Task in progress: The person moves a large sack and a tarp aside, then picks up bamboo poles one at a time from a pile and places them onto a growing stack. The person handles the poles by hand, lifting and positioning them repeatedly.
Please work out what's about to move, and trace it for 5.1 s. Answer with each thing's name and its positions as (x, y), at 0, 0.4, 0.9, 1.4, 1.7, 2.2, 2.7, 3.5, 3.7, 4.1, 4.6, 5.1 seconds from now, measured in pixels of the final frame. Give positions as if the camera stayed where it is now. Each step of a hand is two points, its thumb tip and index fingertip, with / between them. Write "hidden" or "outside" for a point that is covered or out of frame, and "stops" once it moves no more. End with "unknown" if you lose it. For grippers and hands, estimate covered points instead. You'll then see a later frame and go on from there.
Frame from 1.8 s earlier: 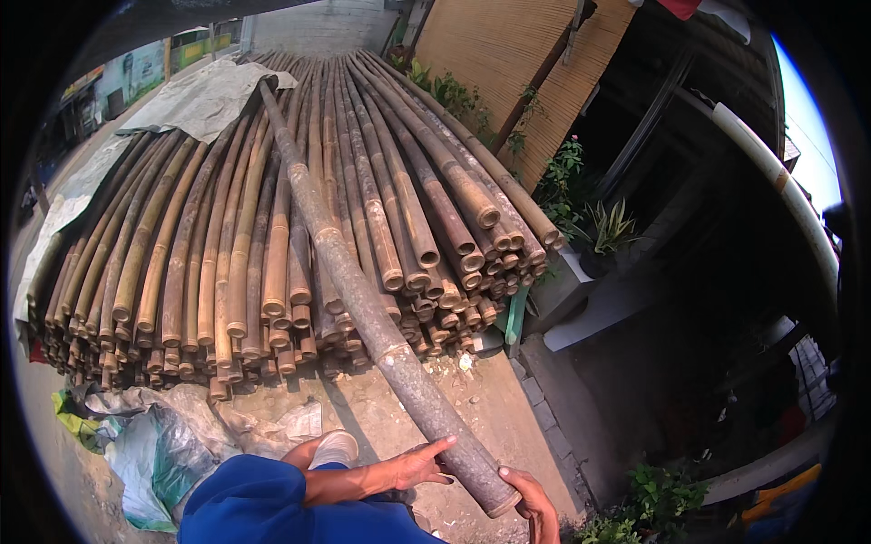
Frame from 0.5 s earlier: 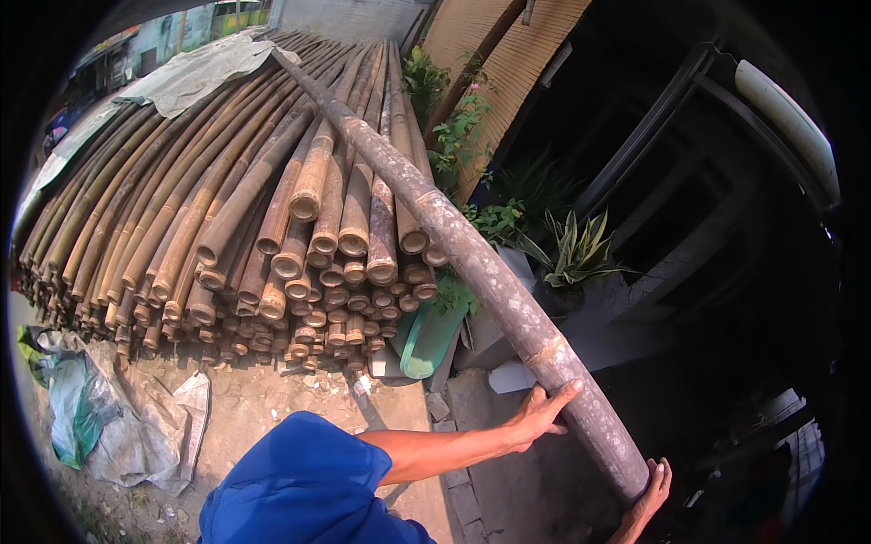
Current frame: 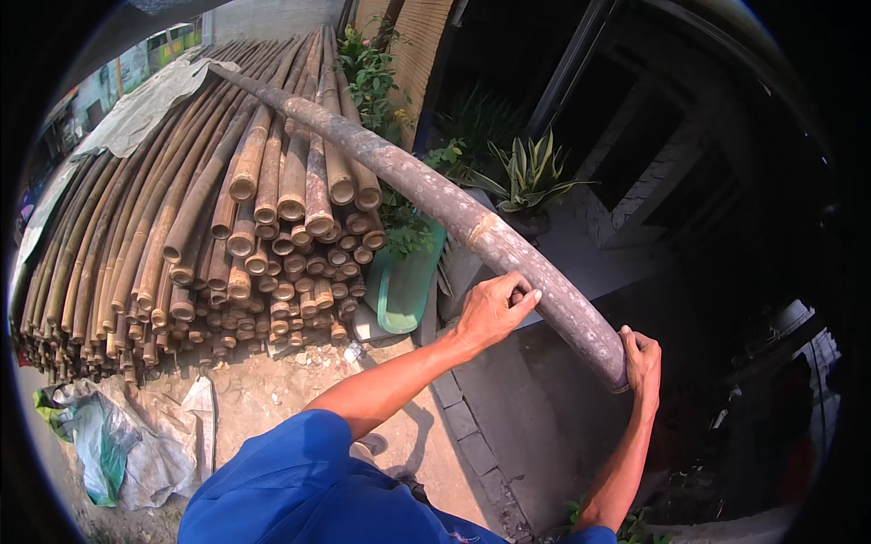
long grey-brown bamboo pole with white speckles: (422, 186) (451, 205) (423, 190) (415, 201) (407, 207) (386, 208) (299, 229) (265, 231) (274, 238) (289, 260) (303, 277) (296, 230)
left hand: (536, 295)/(521, 291) (563, 284)/(544, 261) (566, 276)/(534, 274) (548, 296)/(520, 284) (537, 306)/(506, 292) (521, 311)/(488, 301) (396, 258)/(382, 235) (304, 256)/(350, 263) (324, 247)/(329, 262) (301, 246)/(354, 254) (303, 200)/(345, 207) (311, 176)/(352, 186)
right hand: (627, 327)/(627, 349) (617, 322)/(614, 339) (573, 339)/(573, 348) (554, 377)/(557, 367) (538, 395)/(541, 380) (516, 418)/(517, 401) (481, 474)/(444, 460) outside/(460, 480) outside/(438, 475) outside/(445, 471) outside/(522, 513) (430, 521)/(575, 517)

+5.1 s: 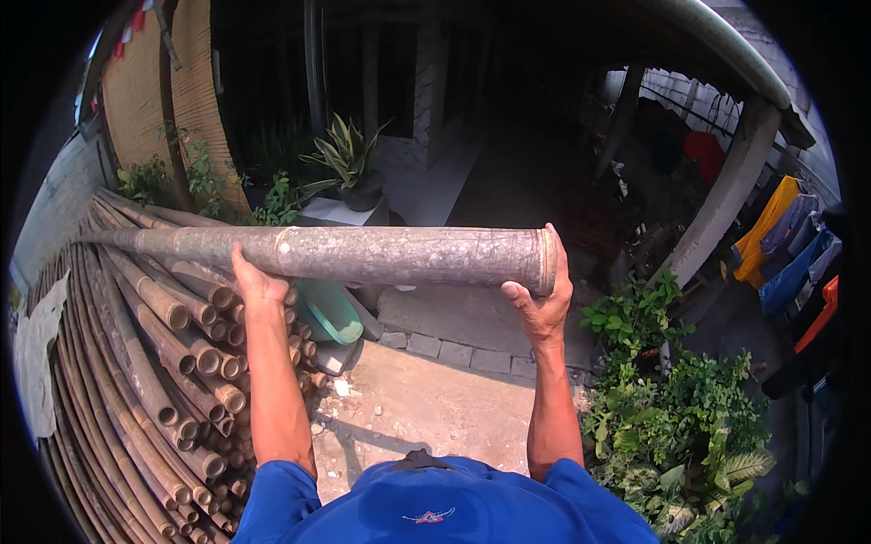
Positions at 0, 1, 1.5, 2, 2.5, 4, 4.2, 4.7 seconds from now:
long grey-brown bamboo pole with white speckles: (272, 250) (222, 215) (239, 226) (246, 264) (243, 295) (221, 292) stops
left hand: (235, 240)/(261, 231) (261, 187)/(277, 212) (291, 209)/(288, 231) (290, 257)/(264, 282) (265, 293)/(250, 303) (296, 329)/(307, 337) (301, 331)/(307, 335) (304, 334)/(310, 339)
right hand: (497, 288)/(549, 226) (550, 168)/(549, 163) (529, 214)/(526, 228) (502, 307)/(496, 320) (469, 384)/(463, 371) (333, 348)/(330, 353) stops

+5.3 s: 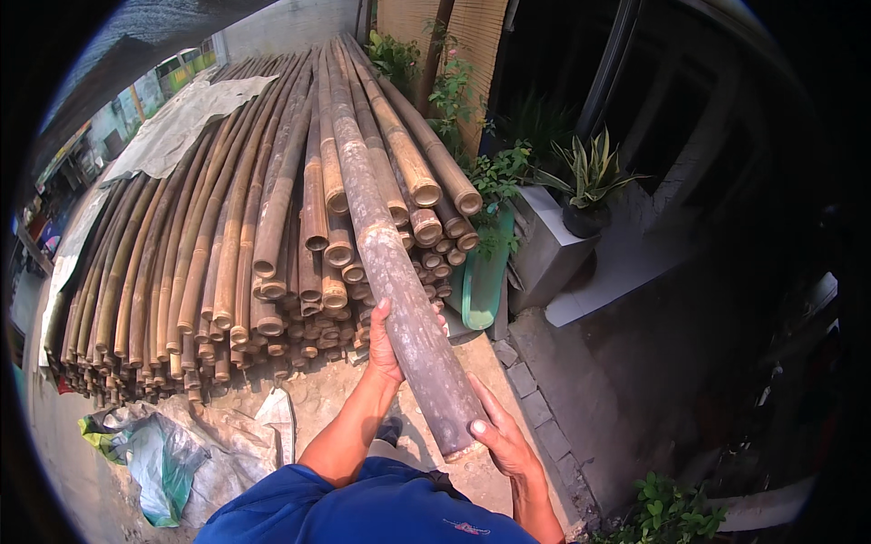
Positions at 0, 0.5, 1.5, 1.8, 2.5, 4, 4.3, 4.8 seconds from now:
long grey-brown bamboo pole with white speckles: (374, 224) (375, 221) (392, 205) (402, 201) (393, 202) (428, 317) (416, 256) (395, 204)
left hand: (377, 301)/(429, 304) (378, 301)/(427, 305) (444, 311)/(449, 312) (422, 306)/(435, 315) (431, 248)/(430, 261) (432, 325)/(461, 333) (436, 340)/(462, 357) (424, 248)/(439, 263)
right hand: (470, 421)/(470, 378) (462, 428)/(464, 382) (494, 336)/(527, 301) (468, 357)/(489, 345) (469, 427)/(497, 411) outside outside/(562, 541) (537, 511)/(553, 484)

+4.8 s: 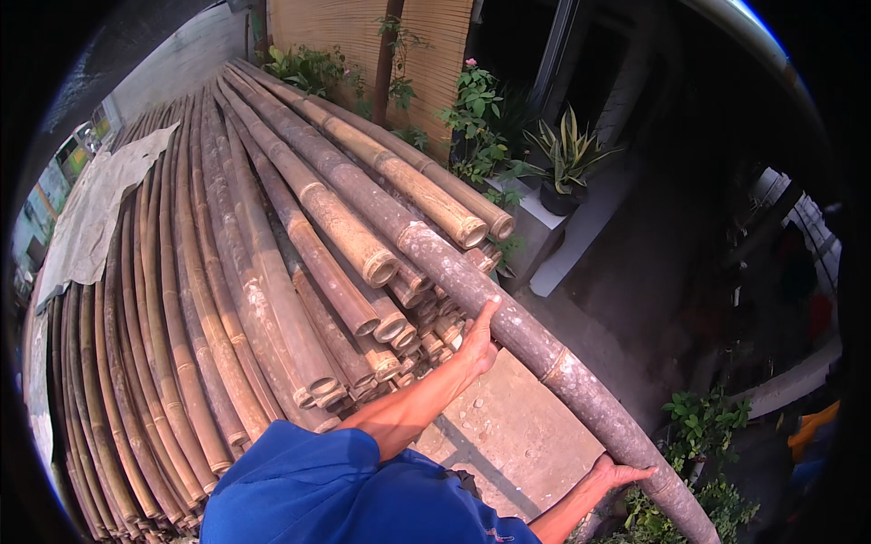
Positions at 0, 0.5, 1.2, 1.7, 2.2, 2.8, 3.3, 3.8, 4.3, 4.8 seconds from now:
long grey-brown bamboo pole with white speckles: (429, 252) (452, 281) (426, 252) (392, 213) (406, 222) (530, 336) (523, 325) (448, 256) (421, 232) (408, 218)
left hand: (495, 298)/(496, 302) (568, 391)/(566, 394) (445, 264)/(472, 271) (356, 183)/(384, 189) (351, 193)/(391, 195) (374, 185)/(394, 193) (386, 185)/(394, 192) (385, 199)/(394, 204) (377, 210)/(387, 223) (380, 208)/(385, 220)
right hand: (659, 469)/(651, 445) (681, 488)/(672, 474) (671, 495)/(670, 455) (682, 498)/(690, 451) (690, 512)/(688, 472) (669, 474)/(664, 444) (669, 451)/(654, 439) (675, 454)/(666, 443) stops

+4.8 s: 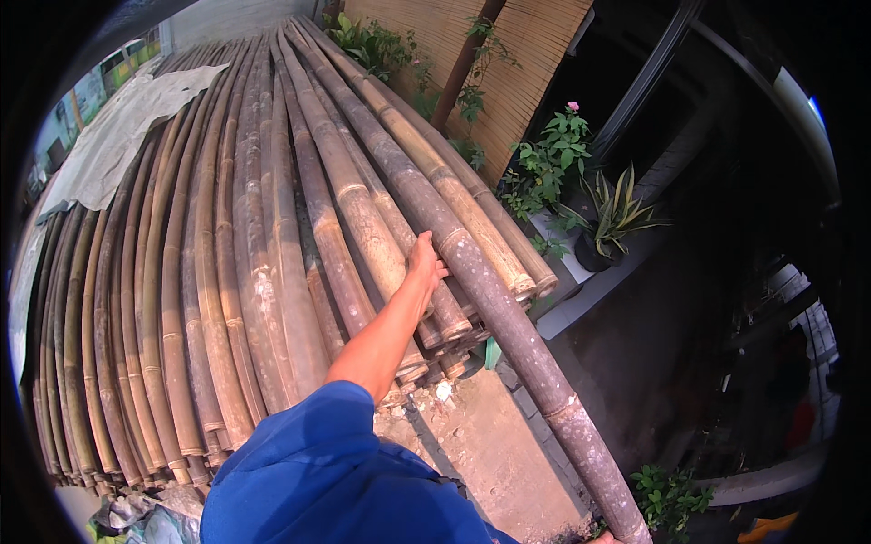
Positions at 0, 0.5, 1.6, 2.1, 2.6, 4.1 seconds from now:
long grey-brown bamboo pole with white speckles: (456, 248) (451, 241) (455, 241) (441, 242) (472, 306) (502, 319)
left hand: (429, 228)/(428, 239) (426, 223)/(423, 241) (456, 226)/(431, 234) (475, 238)/(434, 210) (541, 429)/(552, 394) (569, 416)/(557, 407)
right hand: (642, 534)/(636, 517) (638, 507)/(628, 487) (643, 473)/(629, 451) (634, 499)/(623, 474) (604, 508)/(597, 477) outside

